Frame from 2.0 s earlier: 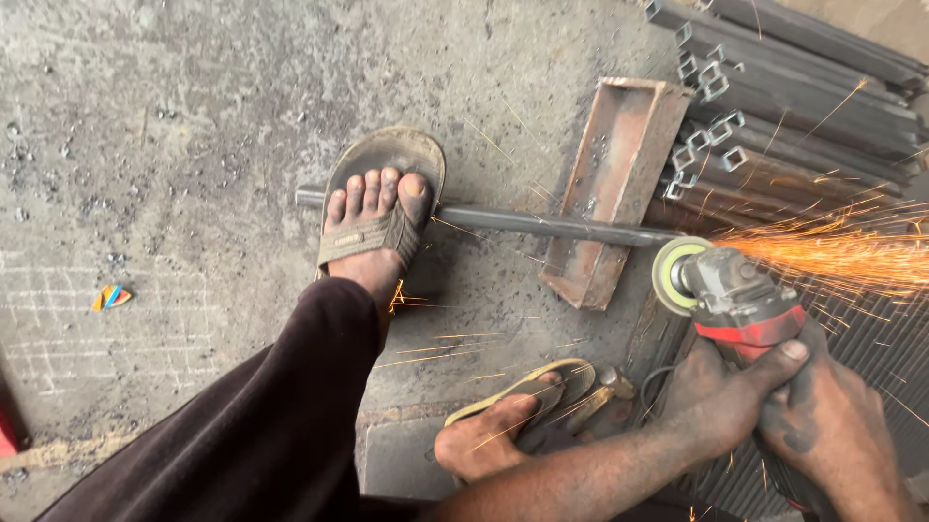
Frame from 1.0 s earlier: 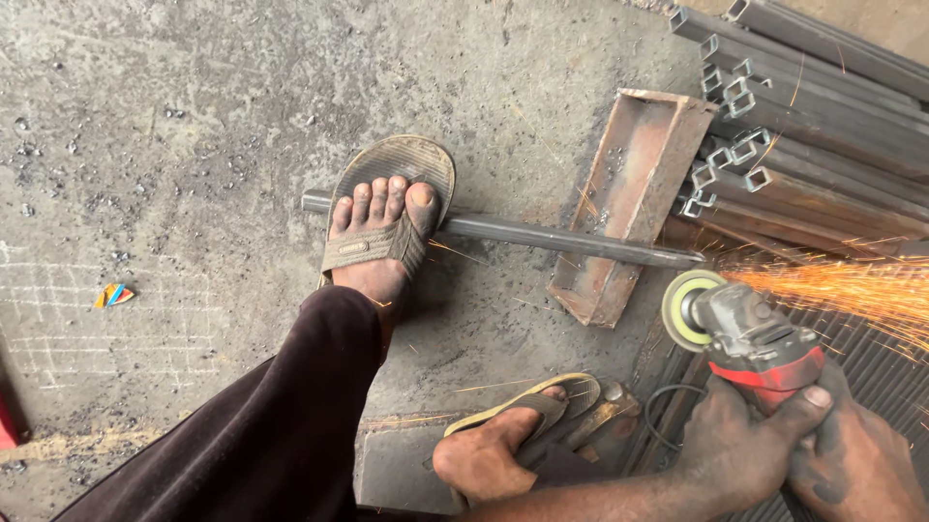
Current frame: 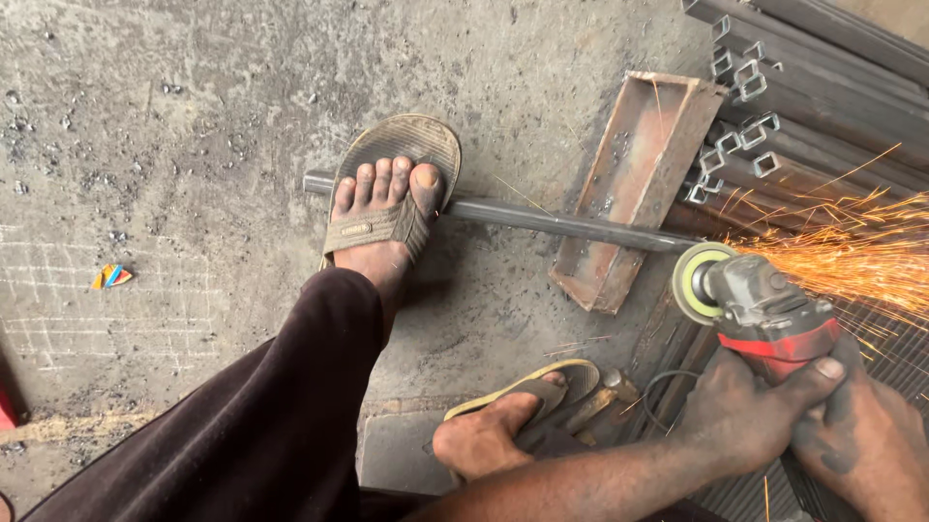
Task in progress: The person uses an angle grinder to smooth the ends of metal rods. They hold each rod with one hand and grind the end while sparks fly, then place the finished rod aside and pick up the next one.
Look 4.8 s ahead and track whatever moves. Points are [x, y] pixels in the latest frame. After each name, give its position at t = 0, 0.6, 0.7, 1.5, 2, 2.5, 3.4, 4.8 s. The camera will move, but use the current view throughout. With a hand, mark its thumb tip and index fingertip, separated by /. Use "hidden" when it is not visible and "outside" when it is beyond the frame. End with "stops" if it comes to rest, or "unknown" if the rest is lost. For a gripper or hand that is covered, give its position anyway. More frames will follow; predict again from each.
red and grey angle grinder: [777, 332] [773, 330] [763, 346] [804, 425] [821, 450] [793, 442] [730, 365] [737, 360]
short square steel tube: [504, 215] [504, 215] [504, 215] [504, 215] [501, 226] [520, 223] [503, 220] [503, 220]
left hand: [831, 386]/[790, 358] [825, 378]/[794, 353] [821, 381]/[774, 361] [650, 385]/[676, 349] [534, 241]/[509, 246] [550, 232]/[536, 223] [801, 398]/[766, 368] [822, 388]/[788, 371]
right hand: [801, 403]/[834, 364] [790, 393]/[823, 345] [790, 408]/[815, 350] [787, 487]/[831, 457] [803, 501]/[841, 473] [774, 495]/[813, 457] [744, 424]/[779, 349] [742, 411]/[760, 381]

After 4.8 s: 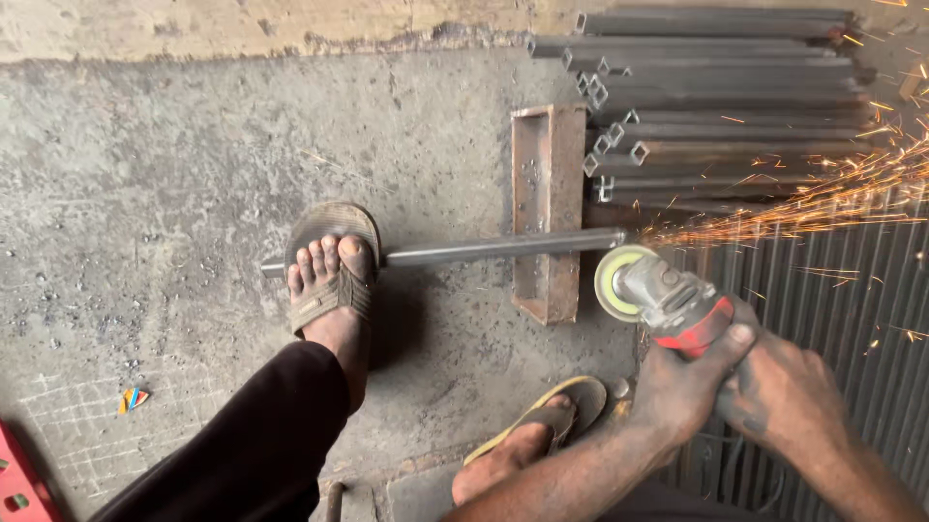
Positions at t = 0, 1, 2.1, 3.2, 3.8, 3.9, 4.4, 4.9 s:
red and grey angle grinder: [691, 323] [700, 309] [685, 318] [684, 339] [696, 336] [691, 334] [684, 328] [662, 346]
left hand: [749, 326]/[734, 319] [753, 328]/[735, 322] [729, 334]/[719, 322] [733, 347]/[710, 323] [743, 361]/[727, 344] [740, 355]/[719, 330] [728, 354]/[701, 339] [713, 356]/[697, 361]
right hand: [721, 372]/[732, 338] [729, 361]/[748, 319] [734, 382]/[747, 283] [727, 394]/[734, 286] [738, 408]/[747, 298] [741, 401]/[741, 290] [726, 392]/[720, 284] [694, 389]/[693, 299]

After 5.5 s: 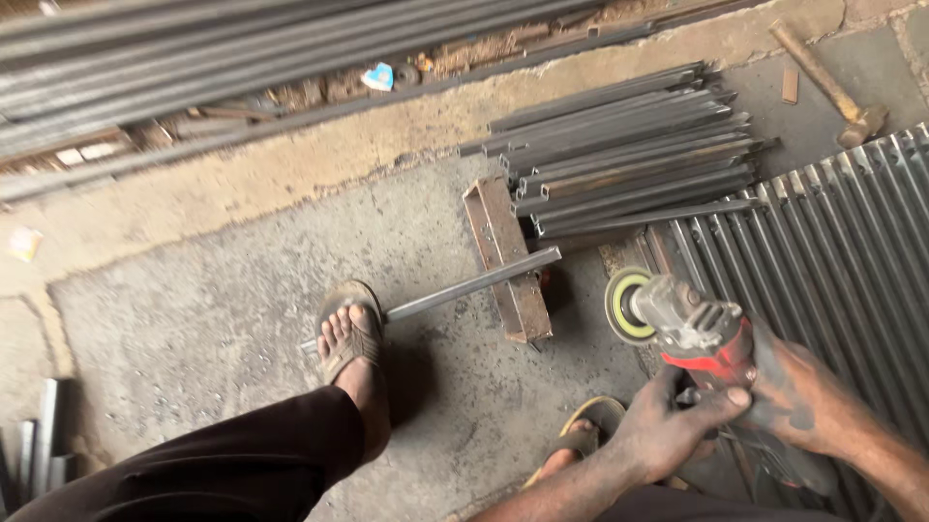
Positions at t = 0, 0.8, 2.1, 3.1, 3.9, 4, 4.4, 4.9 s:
red and grey angle grinder: [710, 349] [665, 397] [580, 320] [559, 325] [562, 314] [560, 312] [533, 327] [578, 352]
short square steel tube: [433, 300] [433, 300] [446, 282] [448, 273] [437, 280] [439, 276] [437, 277] [432, 260]
left hand: [739, 393]/[703, 362] [486, 250]/[458, 246] [443, 276]/[438, 269] [445, 272]/[444, 264] [437, 271]/[438, 266] [437, 270]/[438, 267] [441, 272]/[436, 272] [452, 265]/[433, 271]
right hand: [730, 404]/[726, 326] [641, 419]/[666, 385] [564, 338]/[604, 286] [545, 337]/[574, 303] [543, 316]/[583, 294] [544, 321]/[581, 293] [523, 345]/[543, 308] [556, 365]/[585, 338]

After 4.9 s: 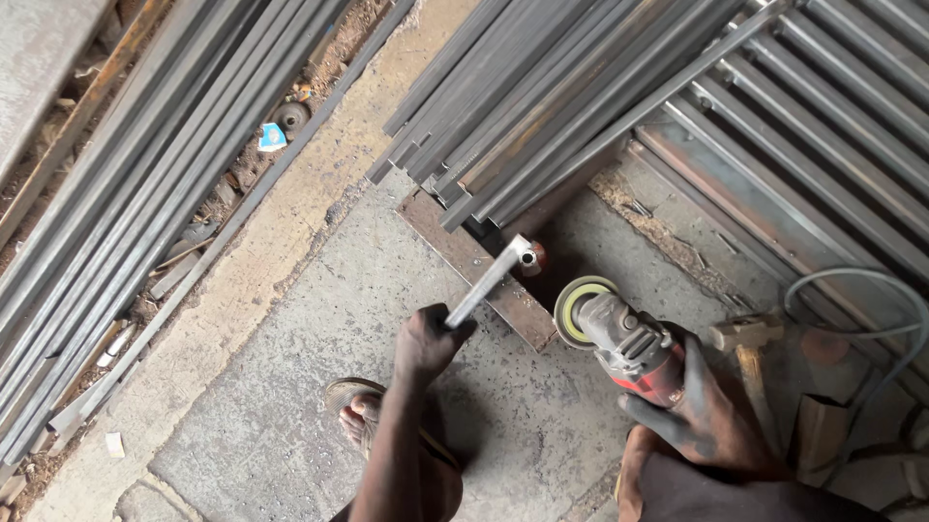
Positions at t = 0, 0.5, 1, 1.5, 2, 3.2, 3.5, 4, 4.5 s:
red and grey angle grinder: [649, 368] [610, 362] [594, 344] [596, 351] [575, 361] [625, 363] [610, 348] [587, 349] [571, 367]
short square steel tube: [447, 325] [458, 336] [460, 335] [461, 338] [459, 336] [453, 329] [448, 325] [451, 332] [453, 334]
left hand: [466, 322]/[454, 336] [460, 337]/[461, 342] [458, 331]/[462, 332] [458, 333]/[459, 329] [449, 327]/[451, 324] stops
right hand: [625, 402]/[653, 341] [595, 389]/[625, 310] [573, 373]/[615, 300] [578, 381]/[622, 311] [563, 393]/[588, 307] [611, 412]/[601, 385] [589, 376]/[629, 307] [568, 377]/[608, 304] [556, 400]/[579, 316]

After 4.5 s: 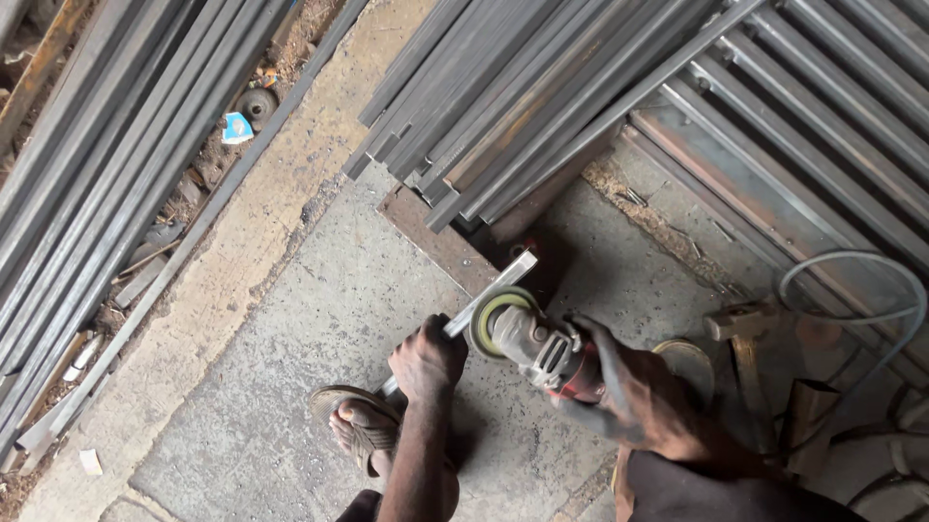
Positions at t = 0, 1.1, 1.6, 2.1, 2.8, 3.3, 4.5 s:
red and grey angle grinder: [572, 367] [632, 363] [603, 365] [586, 377] [634, 337] [620, 330] [646, 346]
right hand: [558, 402]/[579, 313] [612, 398]/[641, 321] [576, 395]/[608, 308] [574, 408]/[589, 322] [631, 384]/[652, 275] [610, 376]/[629, 262] [633, 398]/[644, 285]

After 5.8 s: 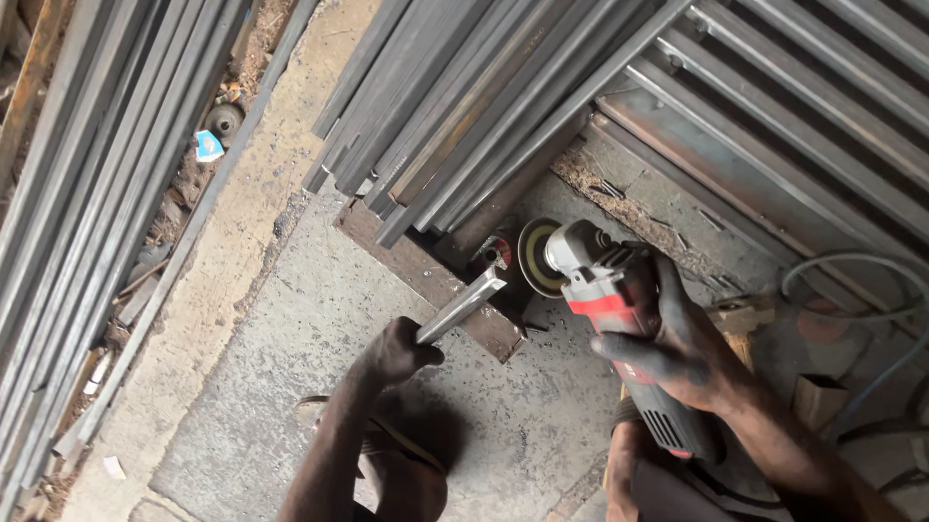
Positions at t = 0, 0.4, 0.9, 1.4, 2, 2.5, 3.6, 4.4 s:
red and grey angle grinder: [613, 302] [619, 299] [623, 331] [622, 340] [617, 336] [616, 341] [612, 340] [604, 333]
short square steel tube: [424, 336] [424, 342] [443, 356] [443, 357] [439, 361] [437, 357] [433, 359] [428, 353]
left hand: [438, 353]/[425, 349] [444, 349]/[436, 354] [449, 353]/[444, 358] [453, 354]/[445, 355] [452, 354]/[442, 356] [447, 354]/[436, 358] stops
right hand: [606, 345]/[622, 255] [609, 345]/[620, 282] [622, 375]/[629, 326] [615, 375]/[645, 338] [610, 378]/[646, 333] [609, 380]/[640, 329] [606, 383]/[638, 332] [595, 372]/[628, 299]

